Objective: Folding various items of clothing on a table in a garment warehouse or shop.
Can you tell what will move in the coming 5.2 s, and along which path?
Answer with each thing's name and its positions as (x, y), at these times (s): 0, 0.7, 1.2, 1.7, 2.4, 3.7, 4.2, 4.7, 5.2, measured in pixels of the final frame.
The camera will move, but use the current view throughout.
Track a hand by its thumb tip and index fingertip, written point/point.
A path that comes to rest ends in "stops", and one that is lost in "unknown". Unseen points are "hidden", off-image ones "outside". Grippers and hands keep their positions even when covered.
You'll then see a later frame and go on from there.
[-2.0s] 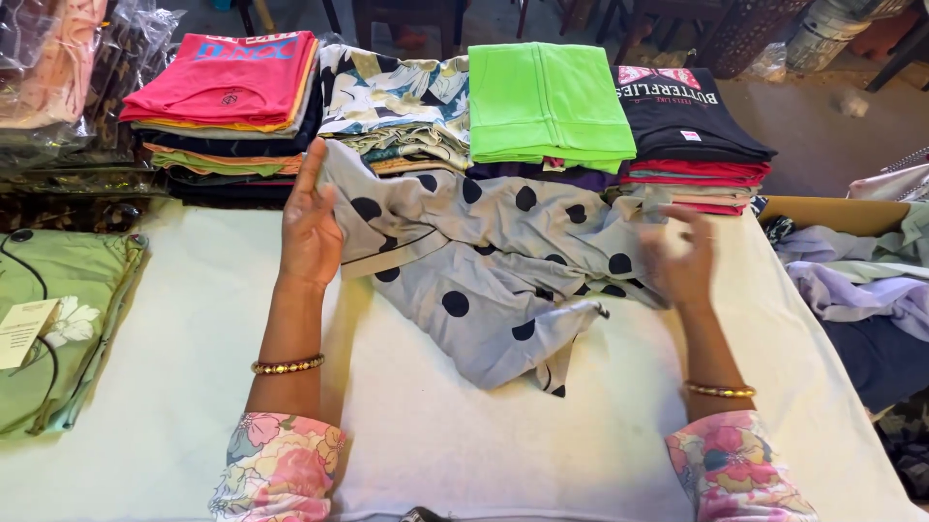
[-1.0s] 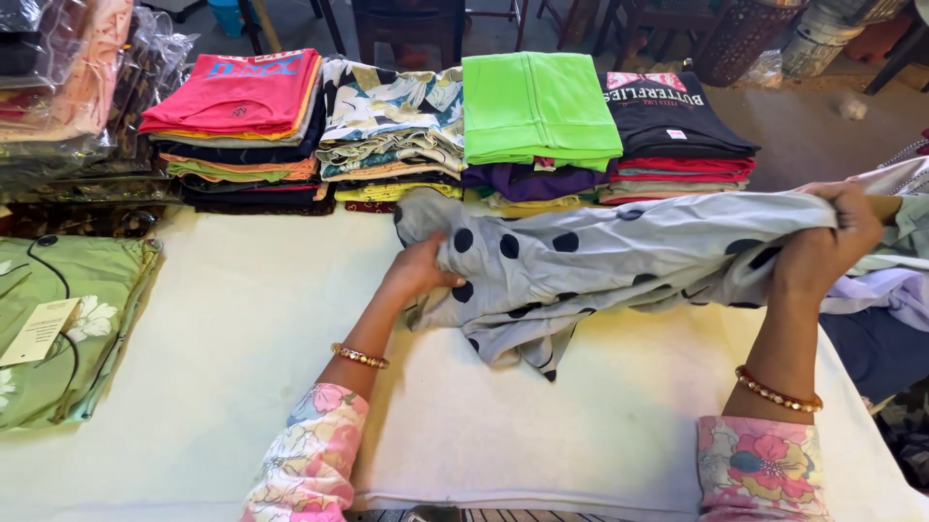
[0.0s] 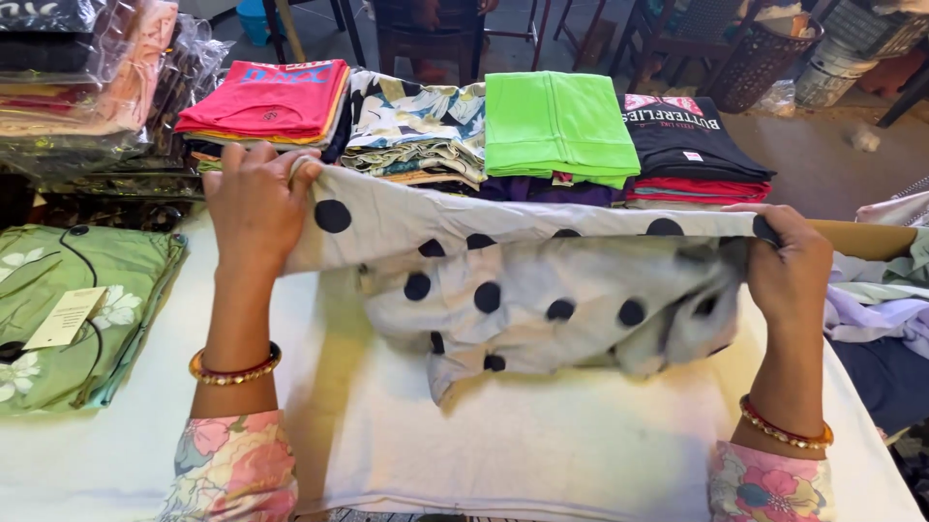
grey garment with black polka dots: (537, 276) (546, 238) (543, 263) (493, 409) (461, 346) (452, 303) (456, 299) (454, 303) (462, 300)
left hand: (319, 166)/(313, 149) (385, 161)/(376, 85) (382, 214)/(342, 164) (309, 311)/(276, 228) (340, 502)/(373, 477) (308, 324)/(318, 276) (305, 302)/(311, 268) (292, 297)/(293, 269) (292, 299)/(290, 257)
right hand: (762, 238)/(744, 212) (767, 211)/(789, 200) (743, 250)/(883, 230) (731, 336)/(780, 294) (648, 519)/(613, 479) (668, 310)/(684, 286) (662, 285)/(687, 236) (652, 287)/(658, 262) (644, 272)/(651, 245)

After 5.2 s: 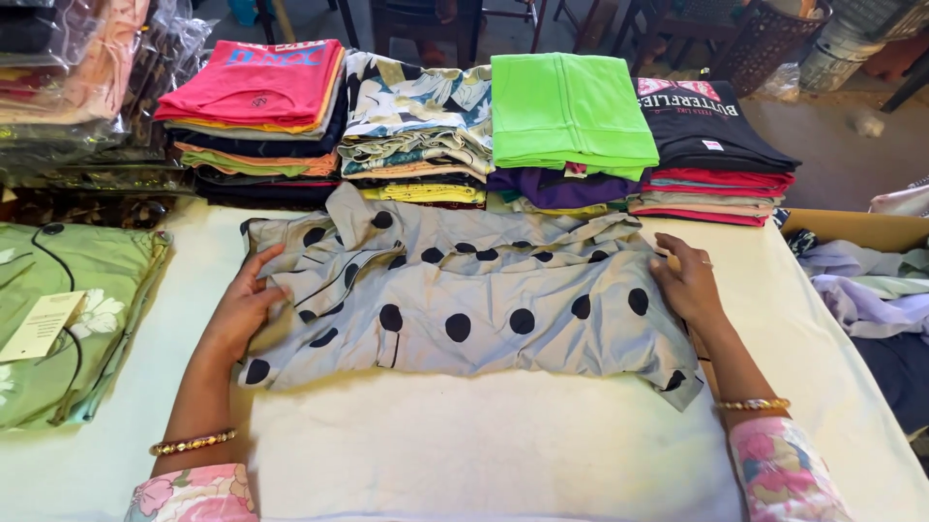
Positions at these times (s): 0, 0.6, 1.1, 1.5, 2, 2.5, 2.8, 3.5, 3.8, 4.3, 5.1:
grey garment with black polka dots: (464, 294) (467, 298) (467, 293) (465, 289) (469, 292) (468, 300) (457, 301) (495, 213) (473, 287) (465, 316) (465, 305)
left hand: (288, 295)/(284, 251) (278, 276)/(273, 243) (282, 265)/(274, 242) (294, 276)/(279, 242) (291, 299)/(303, 279) (278, 312)/(286, 290) (328, 377)/(353, 318) (278, 206)/(286, 170) (262, 354)/(285, 320) (286, 405)/(299, 348) (301, 308)/(319, 246)
right hand: (652, 264)/(659, 237) (649, 280)/(654, 251) (677, 253)/(689, 236) (651, 284)/(665, 233) (674, 314)/(663, 292) (689, 347)/(681, 315) (651, 371)/(639, 349) (754, 227)/(751, 214) (733, 364)/(726, 356) (707, 396)/(705, 355) (686, 323)/(686, 295)

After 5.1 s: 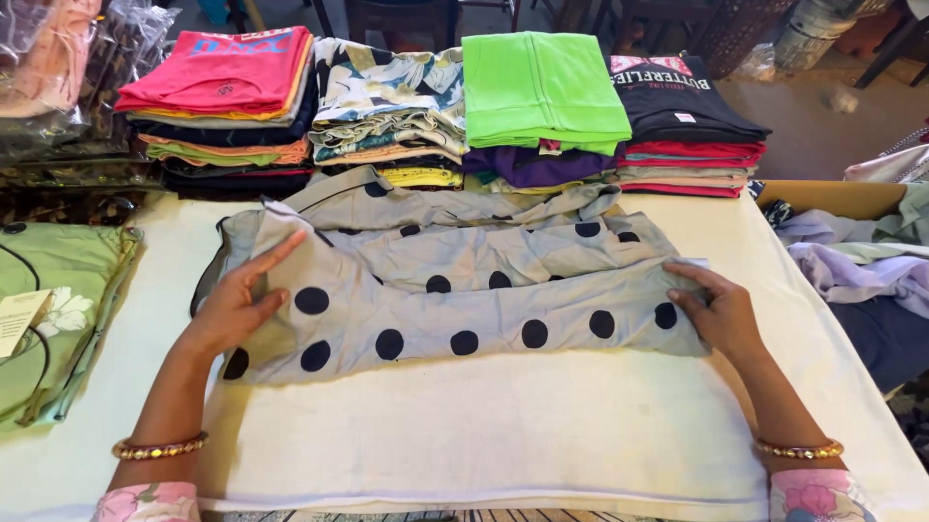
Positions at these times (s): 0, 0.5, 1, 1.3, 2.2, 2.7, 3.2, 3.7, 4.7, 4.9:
grey garment with black polka dots: (450, 287) (452, 269) (450, 267) (454, 269) (444, 271) (452, 326) (461, 324) (471, 323) (453, 332) (459, 322)
left hand: (287, 298)/(301, 234) (288, 278)/(295, 219) (293, 340)/(316, 291) (280, 366)/(329, 314) (240, 366)/(310, 321) (246, 452)/(305, 395) (262, 271)/(260, 257) (277, 278)/(279, 236) (356, 281)/(387, 247) (343, 283)/(349, 218)
right hand: (670, 295)/(668, 267) (666, 296)/(665, 267) (664, 339)/(660, 296) (649, 344)/(627, 306) (688, 325)/(661, 305) (712, 437)/(688, 394) (604, 371)/(591, 315) (572, 355)/(557, 326) (596, 274)/(591, 240) (618, 235)/(636, 209)

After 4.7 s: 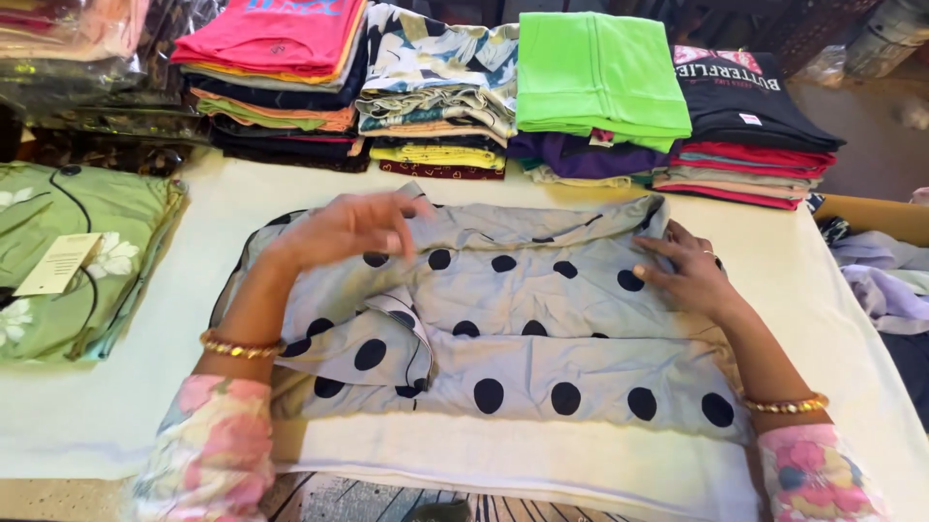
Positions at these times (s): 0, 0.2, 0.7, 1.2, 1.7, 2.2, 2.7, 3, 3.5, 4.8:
grey garment with black polka dots: (486, 316) (492, 308) (519, 278) (500, 329) (503, 324) (505, 327) (495, 326) (485, 329) (468, 327) (440, 311)
left hand: (401, 253)/(434, 223) (382, 255)/(396, 192) (350, 132)/(352, 123) (315, 236)/(310, 209) (349, 217)/(350, 197) (343, 251)/(334, 221) (346, 249)/(332, 221) (408, 244)/(406, 202) (679, 333)/(696, 312) (650, 302)/(657, 300)
right hand: (638, 274)/(637, 239) (667, 237)/(689, 212) (740, 176)/(751, 155) (754, 282)/(759, 258) (685, 270)/(678, 238) (687, 287)/(697, 264) (696, 269)/(703, 253) (693, 296)/(700, 273) (703, 327)/(718, 291) (733, 278)/(719, 267)

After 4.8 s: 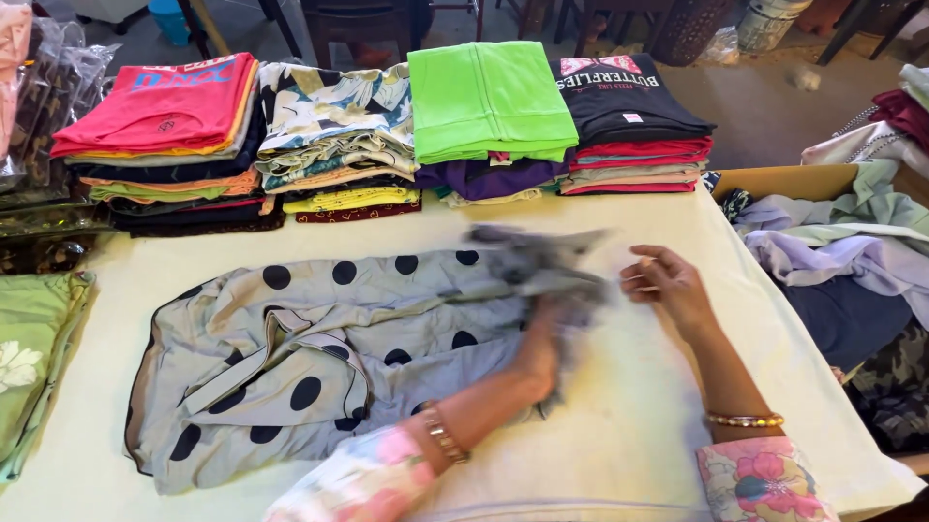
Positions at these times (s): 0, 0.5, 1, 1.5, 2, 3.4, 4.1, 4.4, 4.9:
grey garment with black polka dots: (370, 348) (420, 347) (415, 359) (408, 359) (409, 323) (419, 313) (454, 312) (436, 317) (436, 311)
left hand: (567, 302)/(577, 297) (583, 317)/(599, 292) (548, 258)/(547, 251) (322, 342)/(332, 310) (283, 200)/(282, 201) (539, 242)/(546, 235) (715, 382)/(715, 335) (665, 315)/(685, 307) (647, 280)/(653, 274)
right hand: (641, 263)/(629, 255) (647, 287)/(653, 256) (624, 297)/(630, 255) (650, 274)/(646, 260) (604, 172)/(595, 170) (654, 279)/(657, 286) (681, 302)/(677, 287) (684, 301)/(669, 287) (676, 309)/(656, 292)

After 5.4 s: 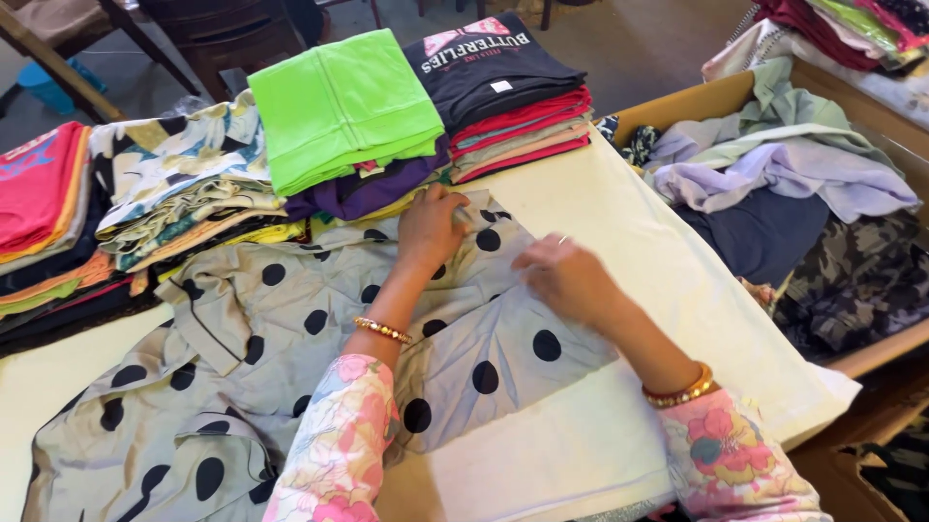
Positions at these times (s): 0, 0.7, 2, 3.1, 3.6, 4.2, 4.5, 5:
grey garment with black polka dots: (319, 348) (332, 336) (349, 374) (318, 401) (315, 408) (371, 373) (383, 365) (356, 374)
left hand: (466, 229)/(466, 204) (447, 147)/(441, 144) (224, 327)/(184, 289) (185, 422)/(185, 411) (183, 478)/(188, 455) (120, 406)/(101, 349) (64, 387)/(85, 359) (72, 391)/(67, 359)
right hand: (536, 271)/(525, 259) (471, 304)/(456, 273) (529, 212)/(511, 211) (552, 247)/(538, 207) (570, 271)/(550, 255) (514, 245)/(503, 207) (535, 248)/(541, 226) (518, 238)/(516, 208)

